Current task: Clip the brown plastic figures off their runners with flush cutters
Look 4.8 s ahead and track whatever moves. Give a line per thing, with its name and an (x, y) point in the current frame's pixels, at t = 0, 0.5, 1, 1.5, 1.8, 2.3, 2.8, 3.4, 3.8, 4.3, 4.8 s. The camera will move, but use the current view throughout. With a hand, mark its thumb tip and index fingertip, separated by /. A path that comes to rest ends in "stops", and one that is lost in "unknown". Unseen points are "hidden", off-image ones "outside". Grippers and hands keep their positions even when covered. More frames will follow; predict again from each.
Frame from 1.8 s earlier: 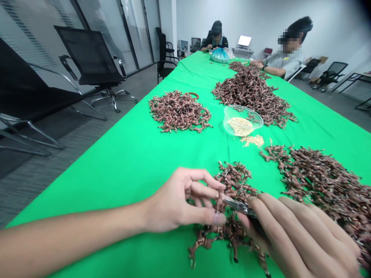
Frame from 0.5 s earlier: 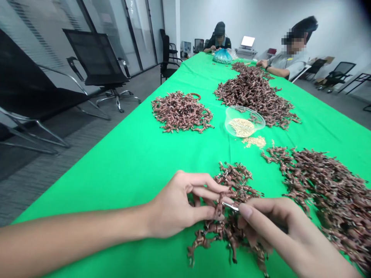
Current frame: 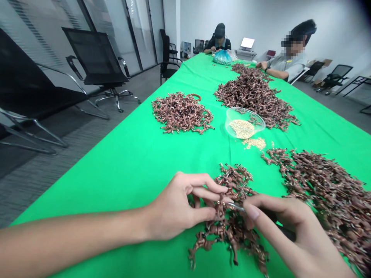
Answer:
black-handled flush cutters: (249, 210) (252, 215) (252, 215) (271, 193) (281, 194) (276, 204) (259, 223) (240, 217) (253, 183) (254, 205) (247, 201)
brown plastic figure: (221, 207) (220, 209) (220, 209) (205, 163) (187, 93) hidden hidden hidden hidden hidden hidden
brown plastic figure: hidden hidden hidden (211, 191) (211, 191) (211, 191) hidden hidden hidden (210, 182) (210, 183)
left hand: (224, 219)/(227, 197) (225, 219)/(226, 198) (225, 222)/(225, 199) (215, 171)/(205, 154) (194, 103)/(197, 87) (220, 152)/(218, 145) (251, 236)/(238, 230) (232, 231)/(218, 234) (245, 193)/(230, 184) (213, 191)/(212, 182) (223, 190)/(213, 182)
right hand: (252, 218)/(246, 205) (244, 214)/(235, 213) (245, 215)/(237, 216) (265, 197)/(256, 190) (268, 194)/(262, 190) (266, 209)/(259, 201) (252, 231)/(248, 214) (238, 231)/(231, 206) (250, 190)/(249, 187) (257, 214)/(249, 203) (249, 214)/(241, 190)

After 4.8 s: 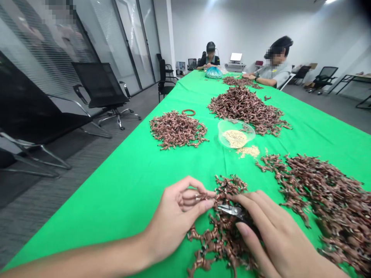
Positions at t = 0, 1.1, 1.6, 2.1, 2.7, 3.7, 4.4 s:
black-handled flush cutters: (240, 213) (240, 212) (240, 213) (239, 216) (247, 210) (245, 211) (242, 213)
brown plastic figure: (203, 198) (214, 201) (214, 203) (214, 206) (213, 202) (209, 197) (210, 203)
left hand: (216, 204)/(207, 197) (219, 218)/(217, 201) (219, 222)/(217, 204) (222, 229)/(216, 206) (220, 220)/(211, 201) (215, 208)/(218, 186) (219, 213)/(220, 192)
right hand: (242, 227)/(234, 202) (236, 223)/(235, 203) (235, 222)/(236, 204) (236, 227)/(236, 221) (240, 219)/(242, 203) (242, 220)/(237, 204) (239, 224)/(234, 206)

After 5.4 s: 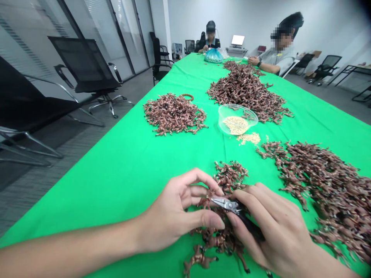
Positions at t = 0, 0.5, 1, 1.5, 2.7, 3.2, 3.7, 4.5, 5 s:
black-handled flush cutters: (237, 208) (241, 204) (249, 214) (247, 222) (247, 208) (246, 209) (242, 212) (243, 206) (242, 209)
brown plastic figure: (208, 201) (213, 194) (217, 206) (219, 210) (217, 203) stops
left hand: (225, 231)/(218, 195) (222, 210)/(221, 184) (224, 228)/(228, 195) (225, 236)/(230, 200) (221, 225)/(221, 193) stops
right hand: (232, 216)/(232, 201) (235, 209)/(238, 197) (246, 215)/(238, 207) (242, 205)/(251, 238) (243, 213)/(244, 196) (241, 215)/(242, 199) (241, 217)/(248, 232) (238, 212)/(242, 196) (239, 215)/(240, 204)

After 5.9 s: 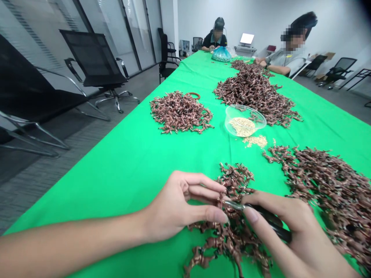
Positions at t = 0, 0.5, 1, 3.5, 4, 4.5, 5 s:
black-handled flush cutters: (250, 208) (251, 211) (264, 198) (264, 208) stops
brown plastic figure: (221, 202) (222, 203) (215, 186) hidden hidden hidden hidden
left hand: (228, 227)/(227, 195) (229, 230)/(227, 197) (224, 201)/(216, 179) unknown
right hand: (250, 212)/(239, 204) (247, 214)/(258, 236) (261, 202)/(258, 210) (255, 211)/(249, 207) stops

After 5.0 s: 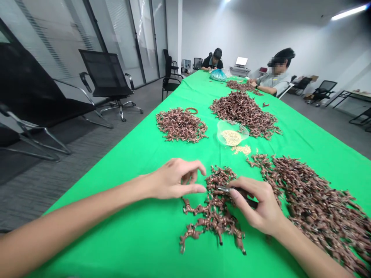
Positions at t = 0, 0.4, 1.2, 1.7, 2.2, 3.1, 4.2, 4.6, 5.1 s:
black-handled flush cutters: (237, 192) (235, 193) (230, 199) (226, 207) (224, 208) (223, 204) (222, 202) (222, 205) (223, 205)
brown plastic figure: (190, 209) (189, 208) (202, 193) (203, 198) (202, 199) (202, 198) (199, 197) (196, 198) (204, 204)
left hand: (205, 193)/(203, 181) (192, 217)/(191, 206) (205, 202)/(206, 195) (206, 211)/(209, 201) (207, 213)/(210, 204) (208, 209)/(210, 201) (209, 207)/(202, 197) (209, 207)/(208, 199) (207, 214)/(209, 203)
right hand: (232, 194)/(228, 191) (231, 195)/(227, 189) (229, 203)/(227, 191) (223, 209)/(226, 197) (223, 209)/(225, 200) (220, 204)/(217, 209) (226, 202)/(221, 197) (220, 208)/(220, 198) (220, 208)/(222, 198)

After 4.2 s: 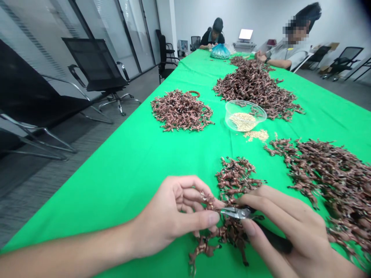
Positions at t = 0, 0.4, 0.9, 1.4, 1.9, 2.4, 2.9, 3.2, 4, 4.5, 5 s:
black-handled flush cutters: (246, 214) (243, 216) (245, 215) (245, 216) (245, 217) (244, 220) (245, 218) (244, 215) (247, 214) (246, 218) (252, 218)
brown plastic figure: (209, 203) (205, 204) (216, 211) (216, 210) (214, 211) (214, 212) (215, 212) (214, 210) (198, 205) (202, 205) (193, 151)
left hand: (225, 223)/(213, 204) (225, 221)/(222, 205) (224, 230)/(223, 209) (224, 227)/(221, 208) (224, 229)/(216, 211) (225, 230)/(216, 213) (223, 234)/(219, 213) (224, 233)/(220, 210) (213, 209)/(213, 195) (215, 212)/(216, 201) (205, 152)/(201, 148)
right hand: (251, 215)/(243, 206) (241, 219)/(240, 205) (241, 219)/(243, 205) (241, 218)/(247, 207) (241, 219)/(249, 209) (241, 222)/(246, 210) (245, 219)/(246, 219) (245, 216)/(244, 215) (251, 215)/(246, 208) (248, 216)/(242, 209) (249, 223)/(243, 211)

